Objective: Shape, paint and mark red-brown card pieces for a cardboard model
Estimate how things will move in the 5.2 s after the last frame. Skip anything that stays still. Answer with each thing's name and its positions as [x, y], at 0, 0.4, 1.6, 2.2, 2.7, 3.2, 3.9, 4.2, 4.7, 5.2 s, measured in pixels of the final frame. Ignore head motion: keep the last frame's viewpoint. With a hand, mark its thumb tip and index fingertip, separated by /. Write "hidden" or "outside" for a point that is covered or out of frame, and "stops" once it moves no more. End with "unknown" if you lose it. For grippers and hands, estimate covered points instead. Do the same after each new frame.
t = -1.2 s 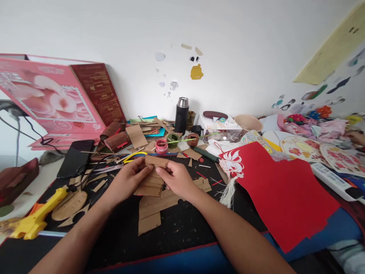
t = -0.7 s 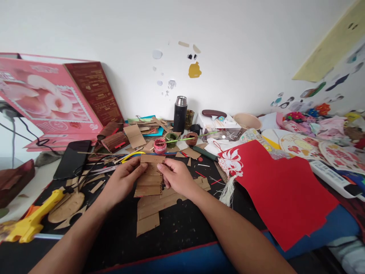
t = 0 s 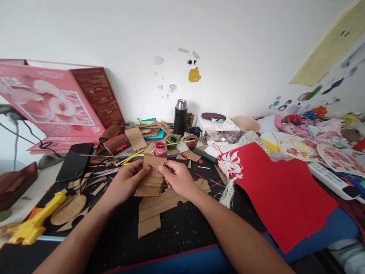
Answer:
red-brown painted cardboard piece: [151, 176] [153, 174] [153, 178] [152, 172] [154, 170] [155, 168] [157, 169] [156, 173] [153, 167] [156, 167]
left hand: [156, 166]/[157, 165] [159, 169]/[156, 170] [155, 165]/[151, 172] [156, 165]/[155, 164] [158, 166]/[157, 163] [159, 169]/[155, 167] [156, 166]/[159, 165] [158, 170]/[158, 167] [154, 165]/[154, 162] [159, 169]/[156, 168]
right hand: [157, 167]/[164, 175] [156, 169]/[158, 174] [157, 167]/[163, 176] [156, 168]/[157, 173] [159, 165]/[161, 172] [157, 167]/[159, 172] [156, 166]/[155, 168] [156, 169]/[155, 171] stops

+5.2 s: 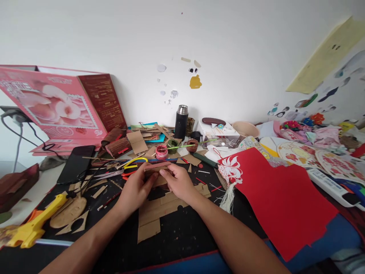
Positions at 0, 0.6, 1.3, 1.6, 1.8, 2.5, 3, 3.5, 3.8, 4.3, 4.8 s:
red-brown painted cardboard piece: [157, 170] [157, 174] [156, 173] [155, 172] [154, 174] [153, 169] [151, 169] [147, 171] [139, 180] [149, 186] [157, 167]
left hand: [159, 173]/[157, 171] [158, 171]/[160, 167] [158, 170]/[157, 165] [159, 172]/[156, 172] [158, 171]/[157, 174] [153, 166]/[152, 166] [157, 170]/[152, 170] [154, 169]/[153, 167] [147, 172]/[147, 166] [148, 165]/[146, 154] [138, 164]/[145, 172]
right hand: [158, 170]/[157, 173] [157, 170]/[156, 172] [158, 170]/[156, 170] [156, 171]/[156, 176] [156, 173]/[155, 175] [160, 165]/[159, 173] [155, 171]/[156, 176] [156, 170]/[156, 174] [164, 161]/[163, 177] [162, 163]/[165, 172] [173, 153]/[174, 165]

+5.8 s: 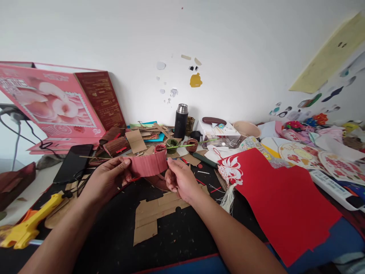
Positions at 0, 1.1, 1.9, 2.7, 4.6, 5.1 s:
red-brown painted cardboard piece: [149, 165] [151, 179] [151, 178] [152, 178] [150, 173] [152, 172]
left hand: [134, 161]/[130, 167] [142, 169]/[142, 174] [147, 166]/[147, 170] [147, 166]/[148, 173] unknown
right hand: [168, 157]/[169, 170] [163, 161]/[168, 176] [160, 163]/[165, 175] [162, 161]/[168, 176] [160, 160]/[167, 176] [164, 158]/[169, 173]

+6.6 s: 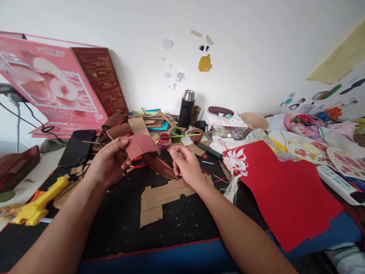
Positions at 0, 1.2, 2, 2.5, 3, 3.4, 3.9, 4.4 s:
red-brown painted cardboard piece: [141, 145] [175, 141] [167, 149] [162, 156] [159, 158] [159, 162] [159, 166] [157, 164]
left hand: [130, 141]/[129, 141] [151, 152]/[147, 145] [145, 150]/[145, 147] [146, 153]/[148, 150] [146, 156]/[150, 152] [147, 157]/[151, 154] [149, 149]/[150, 151] [153, 165]/[157, 162]
right hand: [170, 149]/[169, 153] [178, 142]/[179, 153] [171, 148]/[175, 158] [166, 156]/[168, 162] [170, 159]/[164, 158] [170, 161]/[164, 156] [171, 160]/[161, 155] [171, 157]/[163, 152]

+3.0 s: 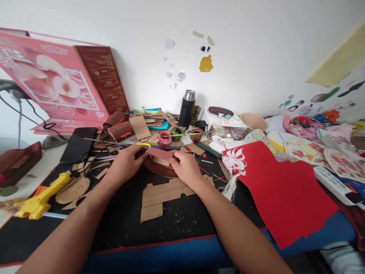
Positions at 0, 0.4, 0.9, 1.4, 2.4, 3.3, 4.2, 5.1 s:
red-brown painted cardboard piece: [160, 156] [159, 160] [160, 163] [157, 162] [148, 168] [150, 167] [160, 161] [159, 169]
dark brown cardboard boat hull: [160, 169] [160, 169] [160, 169] [160, 169] [129, 140] [137, 140] stops
left hand: [147, 154]/[150, 150] [147, 155]/[151, 153] [150, 147]/[151, 149] [154, 162]/[157, 159] [117, 142]/[118, 141] [151, 146]/[151, 157] [162, 157]/[159, 140] [161, 157]/[163, 158]
right hand: [170, 157]/[165, 157] [170, 159]/[164, 154] [171, 158]/[161, 153] [172, 155]/[164, 150] [165, 160]/[157, 155] [167, 158]/[157, 153] [170, 147]/[171, 156] [167, 149]/[169, 159]

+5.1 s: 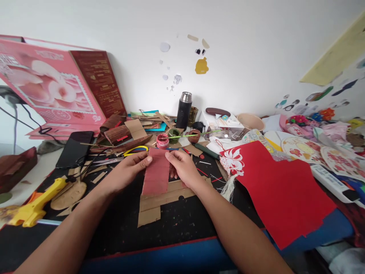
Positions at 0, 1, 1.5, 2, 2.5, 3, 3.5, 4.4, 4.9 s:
red-brown painted cardboard piece: [156, 171] [161, 182] stops
left hand: [158, 160]/[160, 161] [160, 165]/[160, 163] [154, 158]/[152, 160] [139, 145]/[137, 158] [142, 147]/[140, 157] [102, 129]/[108, 139] [161, 197]/[164, 203] [154, 191]/[163, 189] [161, 198]/[162, 186]
right hand: [164, 152]/[167, 162] [169, 147]/[170, 159] [168, 149]/[168, 159] [170, 146]/[170, 158] [170, 146]/[169, 158] [173, 144]/[172, 156] [170, 148]/[170, 159] stops

